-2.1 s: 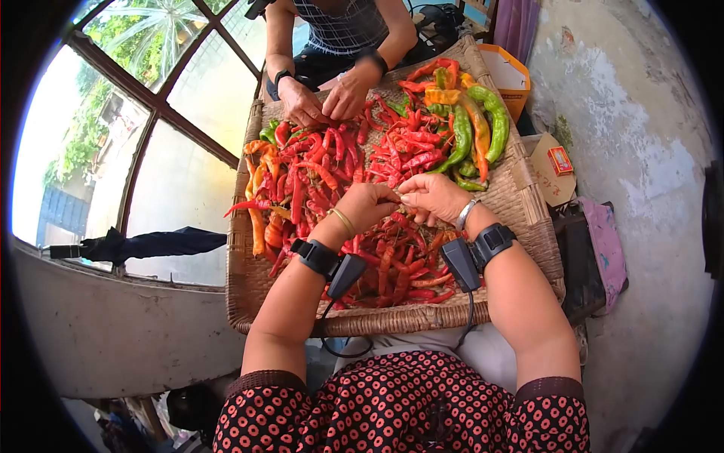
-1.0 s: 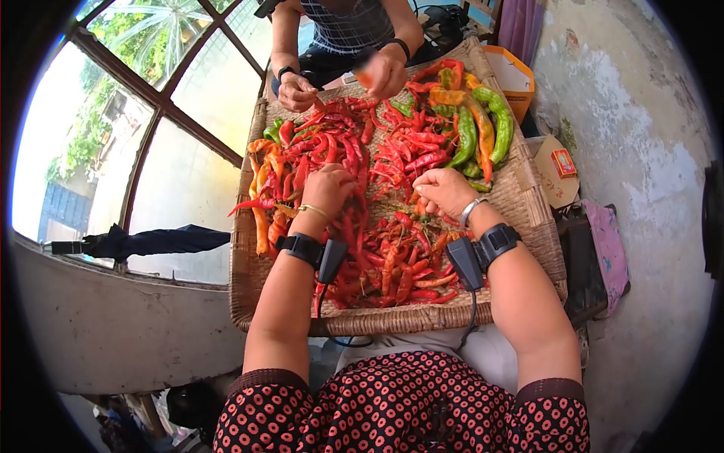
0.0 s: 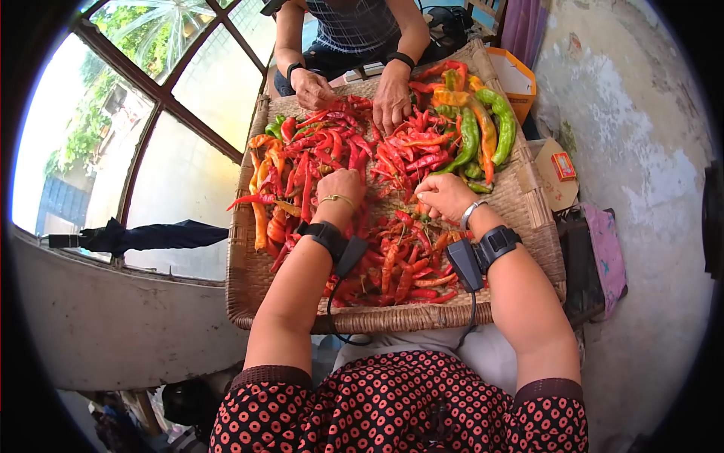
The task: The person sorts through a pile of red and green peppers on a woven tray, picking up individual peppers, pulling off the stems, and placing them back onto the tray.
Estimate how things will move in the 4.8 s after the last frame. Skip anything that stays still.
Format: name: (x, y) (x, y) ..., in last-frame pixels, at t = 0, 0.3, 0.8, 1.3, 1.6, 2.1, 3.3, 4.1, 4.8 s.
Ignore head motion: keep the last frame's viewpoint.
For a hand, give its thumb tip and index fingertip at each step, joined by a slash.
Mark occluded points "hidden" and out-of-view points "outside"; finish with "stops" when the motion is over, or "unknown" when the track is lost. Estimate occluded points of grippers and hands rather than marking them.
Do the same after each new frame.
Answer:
slender red pepper: hidden hidden (368, 176) (367, 163) (368, 160) (365, 154) hidden hidden hidden
left hand: (361, 184)/(351, 182) (361, 185)/(356, 184) (367, 159)/(365, 147) (367, 187)/(356, 188) (369, 182)/(359, 177) (364, 175)/(361, 171) (372, 191)/(367, 176) (342, 247)/(347, 214) (372, 204)/(375, 191)
right hand: (419, 196)/(418, 199) (419, 198)/(418, 200) (418, 200)/(418, 202) (420, 203)/(418, 204) (420, 204)/(418, 205) (419, 205)/(418, 206) (420, 210)/(419, 208) (425, 211)/(424, 209) unknown

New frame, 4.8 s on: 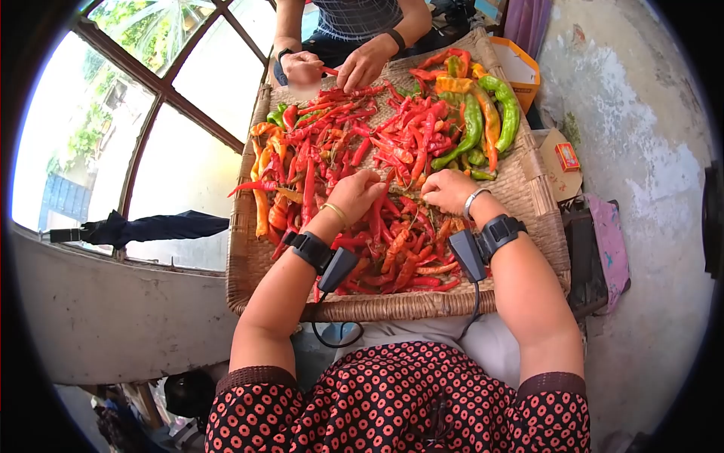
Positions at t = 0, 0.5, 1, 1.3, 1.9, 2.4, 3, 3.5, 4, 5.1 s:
long wrinkled red pepper: (377, 215) (386, 201) (392, 212) (375, 222) (360, 196) (362, 180) hidden hidden hidden hidden
left hand: (375, 190)/(377, 178) (382, 184)/(385, 160) (387, 215)/(400, 197) (373, 207)/(386, 193) (360, 184)/(372, 172) (357, 180)/(357, 162) (337, 177)/(328, 154) (341, 182)/(342, 178) (349, 189)/(341, 186) (351, 176)/(344, 157)

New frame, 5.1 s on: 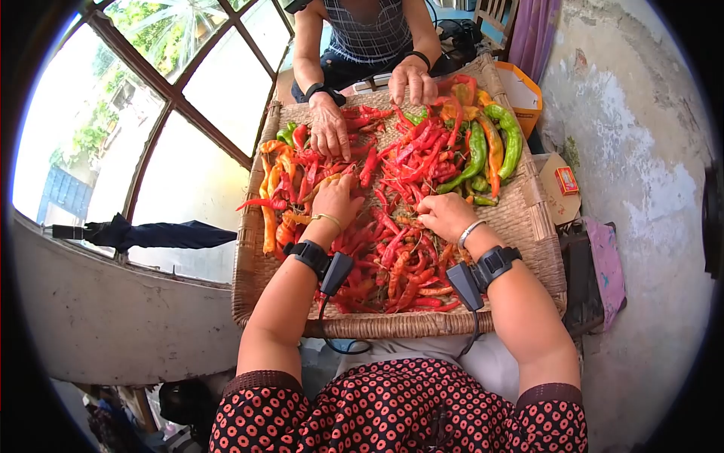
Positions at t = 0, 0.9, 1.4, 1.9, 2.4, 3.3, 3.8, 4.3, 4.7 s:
small dark red pepper: hidden (370, 143) (422, 188) (410, 179) hidden hidden hidden hidden hidden
left hand: (359, 198)/(353, 179) (357, 157)/(354, 161) (405, 194)/(401, 191) (401, 184)/(398, 173) (401, 132)/(401, 136) (366, 245)/(365, 232) (341, 180)/(346, 174) (343, 181)/(345, 170) (364, 202)/(363, 191)
right hand: (421, 218)/(423, 212) (424, 218)/(425, 211) (423, 216)/(424, 209) (426, 210)/(426, 202) (428, 204)/(429, 196) (425, 213)/(426, 210) stops

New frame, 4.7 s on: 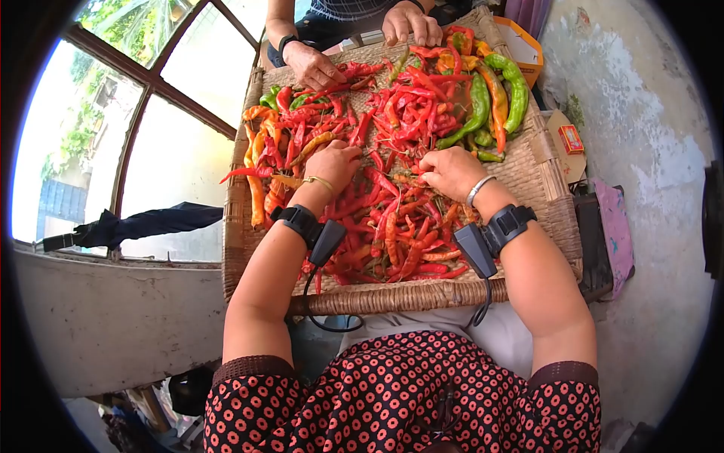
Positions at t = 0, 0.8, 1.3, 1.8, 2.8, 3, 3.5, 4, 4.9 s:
tapered red pepper: hidden (387, 186) (338, 119) hidden hidden hidden hidden hidden hidden
wrinkled orange-red pepper: (391, 238) (391, 238) (391, 238) (391, 238) (391, 238) (392, 238) (387, 177) hidden hidden
left hand: (357, 162)/(355, 151) (380, 193)/(391, 177) (343, 127)/(344, 122) (373, 194)/(365, 188) (378, 199)/(382, 192) (386, 218)/(386, 211) (385, 190)/(381, 198) (384, 196)/(387, 180) (397, 202)/(397, 199)

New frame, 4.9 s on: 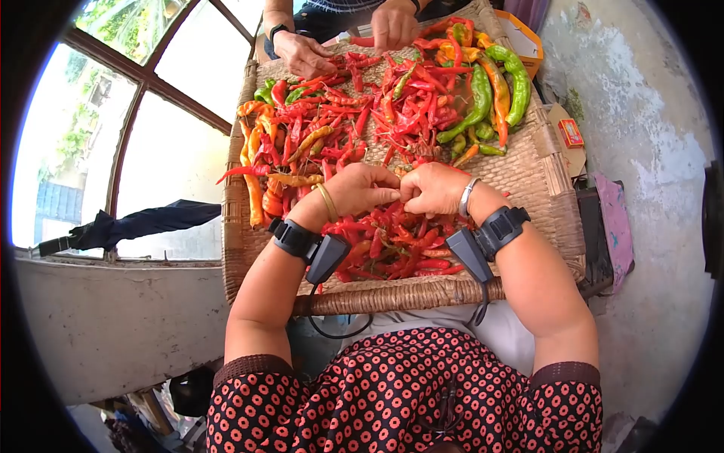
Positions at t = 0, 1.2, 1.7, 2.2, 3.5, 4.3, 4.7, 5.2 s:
curved red pepper: hidden (358, 199) (361, 142) (359, 148) hidden hidden hidden hidden
short red pepper: hidden hidden hidden hidden hidden (408, 211) (406, 207) (361, 146)
left hand: (399, 197)/(398, 193) (354, 206)/(363, 195) (354, 151)/(356, 137) (403, 193)/(401, 197) (368, 151)/(366, 138) (366, 179)/(370, 163) (397, 215)/(400, 201) (355, 132)/(357, 124)
right hand: (410, 212)/(408, 208) (413, 206)/(407, 197) (411, 205)/(409, 200) (396, 175)/(392, 179) (437, 206)/(439, 195) (415, 217)/(409, 204) (413, 209)/(412, 203) (403, 203)/(405, 199)

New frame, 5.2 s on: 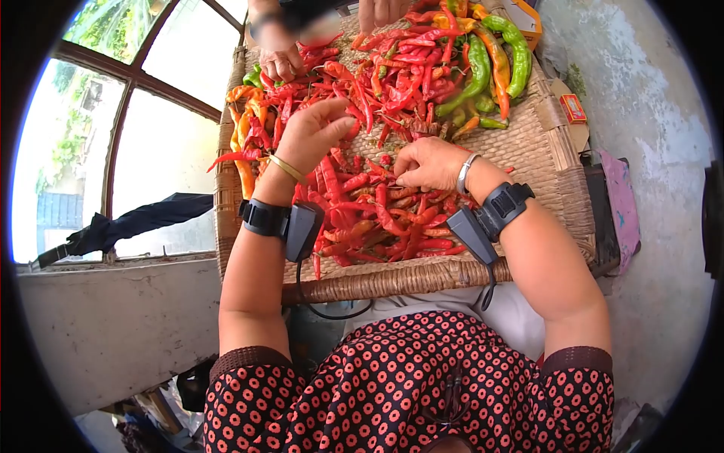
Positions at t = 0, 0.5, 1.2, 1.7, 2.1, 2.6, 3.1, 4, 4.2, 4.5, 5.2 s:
thin red pepper: hidden hidden hidden hidden (384, 169) (356, 163) (357, 131) hidden hidden hidden hidden
left hand: (345, 108)/(348, 99) (365, 210)/(377, 200) (392, 193)/(398, 185) (360, 139)/(362, 128) (373, 180)/(373, 171) (354, 152)/(353, 152) (340, 114)/(341, 118) (310, 89)/(309, 89) (319, 103)/(319, 90) (311, 90)/(313, 72) (330, 99)/(332, 86)
right hand: (400, 181)/(403, 177) (414, 197)/(396, 188) (409, 185)/(409, 188) (405, 185)/(404, 177) (411, 199)/(407, 192) (412, 185)/(410, 178) (408, 194)/(424, 195) (415, 188)/(429, 191) (415, 190)/(429, 192) (415, 189)/(430, 192) (393, 158)/(389, 151)

